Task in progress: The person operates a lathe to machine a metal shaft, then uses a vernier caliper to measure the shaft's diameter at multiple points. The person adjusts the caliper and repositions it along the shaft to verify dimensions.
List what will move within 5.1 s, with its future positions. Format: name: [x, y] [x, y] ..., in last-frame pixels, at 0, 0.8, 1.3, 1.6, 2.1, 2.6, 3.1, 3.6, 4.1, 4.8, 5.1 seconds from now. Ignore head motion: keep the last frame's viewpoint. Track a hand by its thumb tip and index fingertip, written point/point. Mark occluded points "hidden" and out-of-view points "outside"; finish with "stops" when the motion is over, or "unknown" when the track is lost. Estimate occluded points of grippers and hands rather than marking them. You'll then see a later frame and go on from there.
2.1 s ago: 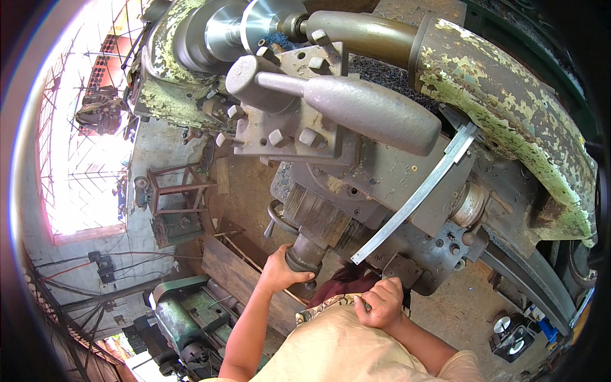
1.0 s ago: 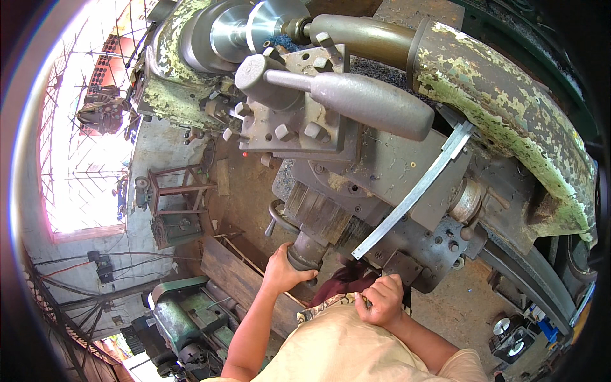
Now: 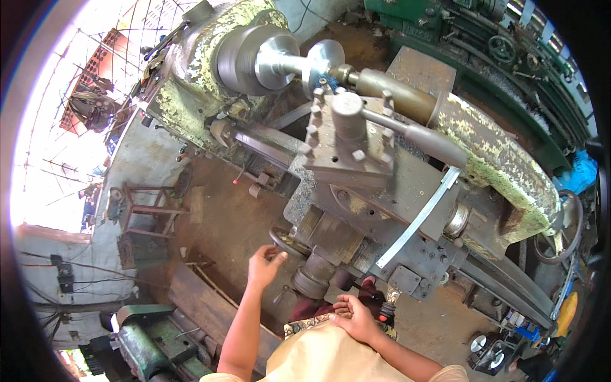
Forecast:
lathe cross-slide crank with round dial: [309, 285] [315, 283] [313, 284] [312, 285] [319, 287] [328, 288] [327, 287] [324, 288] [324, 287] [318, 283] [315, 281]
left hand: [285, 256]/[275, 248] [295, 223]/[293, 229] [295, 226]/[294, 225] [305, 250]/[298, 250] [337, 281]/[332, 281] [307, 261]/[302, 261] [259, 258]/[257, 258] [257, 252]/[257, 253] [259, 259]/[259, 258] [256, 250]/[256, 252] [250, 255]/[249, 257]
right hand: [332, 317]/[338, 300] [314, 284]/[331, 285] [309, 283]/[334, 288] [305, 288]/[338, 296] [332, 295]/[349, 292] [324, 300]/[327, 300] [318, 293]/[312, 300] [309, 295]/[305, 301] [301, 287]/[298, 291] [290, 282]/[287, 288] [324, 307]/[320, 311]

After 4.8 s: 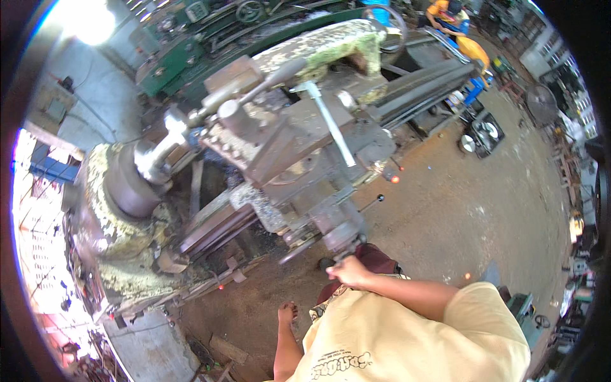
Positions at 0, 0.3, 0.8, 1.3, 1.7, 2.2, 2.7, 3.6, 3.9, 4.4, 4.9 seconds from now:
steel vernier caliper: [330, 122] [330, 122] [330, 122] [330, 122] [327, 125] [338, 112] [301, 2] [235, 66] [292, 36] [251, 230] [236, 198]
lathe cross-slide crank with round dial: [345, 241] [341, 244] [344, 246] [345, 243] [350, 240] [359, 233] [358, 231] [350, 232] [358, 229] [347, 251] [340, 244]
left hand: [293, 304]/[295, 305] [296, 309]/[298, 312] [358, 279]/[358, 271] [362, 260]/[363, 256] [366, 247]/[367, 250] [378, 238]/[381, 239] [380, 234]/[387, 235] [390, 234]/[398, 237] [382, 235]/[386, 234] [373, 245]/[376, 246] [362, 264]/[369, 267]
right hand: [333, 267]/[339, 274] [370, 247]/[373, 253] [393, 171]/[397, 172] [410, 143]/[412, 142] [346, 142]/[343, 137] [356, 130]/[353, 132] [334, 10]/[318, 5] [267, 46]/[259, 44] [361, 79]/[352, 68] [277, 243]/[265, 235] [252, 198]/[247, 195]

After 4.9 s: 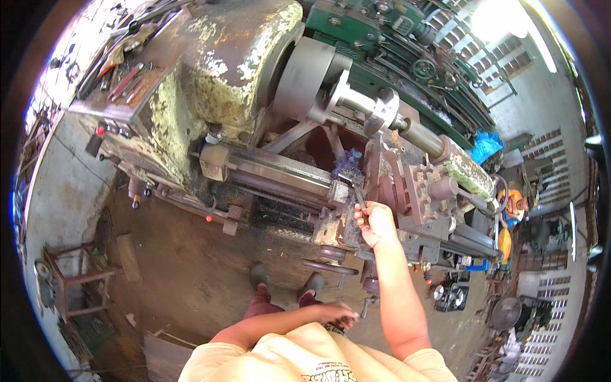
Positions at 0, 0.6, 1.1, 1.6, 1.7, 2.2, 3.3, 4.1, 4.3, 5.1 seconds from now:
steel vernier caliper: [360, 199] [329, 194] [316, 223] [319, 227] [307, 232] [348, 256] hidden hidden [407, 97] [409, 101]
left hand: [354, 313]/[353, 318] [211, 260]/[213, 258] [263, 253]/[263, 248] [268, 181]/[267, 170] [288, 185]/[291, 177] [332, 202]/[336, 190] [393, 72]/[402, 77] [406, 69]/[408, 70] [408, 75]/[405, 72] [401, 81]/[397, 74]
right hand: [363, 210]/[361, 203] [338, 220]/[335, 205] [328, 251]/[329, 227] [336, 268]/[333, 250] [334, 270]/[330, 251] [340, 224]/[358, 204] unknown

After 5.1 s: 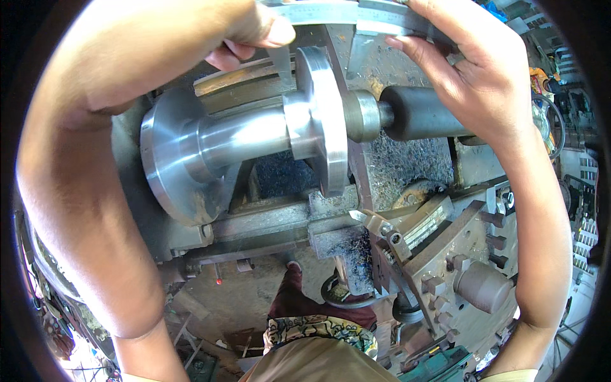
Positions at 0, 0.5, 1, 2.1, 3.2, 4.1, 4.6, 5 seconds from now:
steel vernier caliper: [377, 16] [376, 25] [383, 28] [379, 31] [392, 36] [382, 45] stops
left hand: [309, 30]/[282, 8] [296, 27]/[281, 1] [270, 53]/[269, 20] [259, 65]/[268, 27] [272, 52]/[289, 8] [294, 56]/[305, 14] [321, 66]/[333, 16] [316, 67]/[316, 24]
right hand: [407, 37]/outside [384, 43]/outside [381, 40]/[388, 4] [380, 53]/[376, 3] [368, 63]/[367, 20] [375, 62]/[376, 26] [376, 62]/[371, 20] [376, 64]/[371, 22]

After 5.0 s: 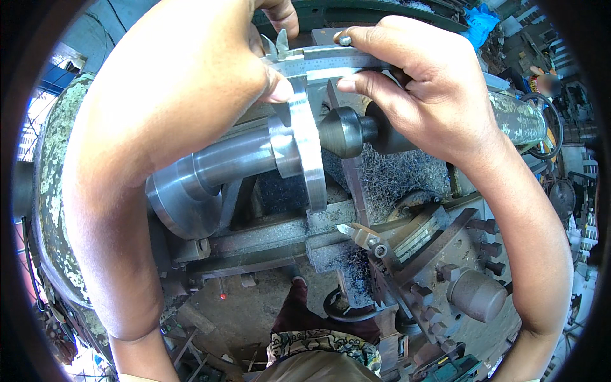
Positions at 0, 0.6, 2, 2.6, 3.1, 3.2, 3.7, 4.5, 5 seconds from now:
steel vernier caliper: [351, 60] [357, 43] [354, 47] [352, 45] [353, 45] [354, 45] [356, 42] [356, 43] outside
left hand: [291, 91]/[292, 48] [271, 80]/[276, 33] [262, 61]/[259, 23] [264, 62]/[259, 28] [257, 63]/[250, 31] [256, 64]/[248, 33] [271, 63]/[254, 32] [302, 58]/[272, 28] [288, 88]/[262, 38]
right hand: [352, 81]/[343, 40] [355, 61]/[346, 16] [350, 65]/[349, 26] [347, 65]/[346, 20] [341, 70]/[343, 19] [342, 69]/[345, 20] [354, 68]/[345, 23] [377, 62]/[357, 19] [417, 10]/outside

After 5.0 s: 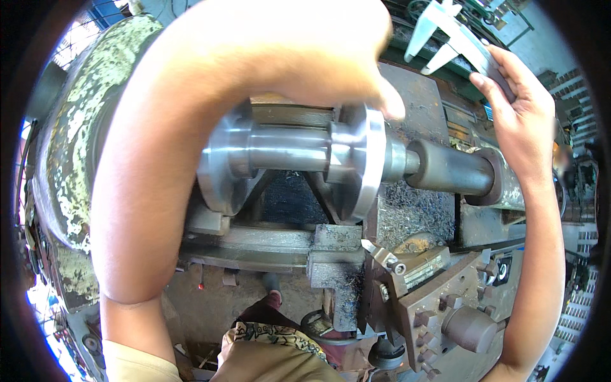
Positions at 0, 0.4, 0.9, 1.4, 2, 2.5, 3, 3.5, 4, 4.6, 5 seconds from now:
steel vernier caliper: [481, 57] [476, 65] [480, 65] [463, 69] [468, 72] [461, 80] [439, 91] [431, 92] [434, 90] [433, 93] [450, 86]
left hand: [371, 103]/[356, 52] [360, 138]/[359, 101] [323, 105]/[311, 115] [326, 108]/[379, 77] [358, 34]/[342, 13] [388, 34]/[367, 28] [368, 50]/[364, 39] [344, 75]/[333, 59] [348, 64]/[331, 68] [347, 65]/[331, 70] [354, 49]/[337, 50]
right hand: [476, 75]/[479, 48] [472, 81]/[474, 52] [474, 79]/[478, 52] [455, 83]/[462, 56] [451, 80]/[460, 53] [446, 95]/[451, 62] [424, 107]/[429, 78] [423, 106]/[428, 83] [428, 105]/[431, 80] [426, 108]/[427, 77] [438, 97]/[439, 69]

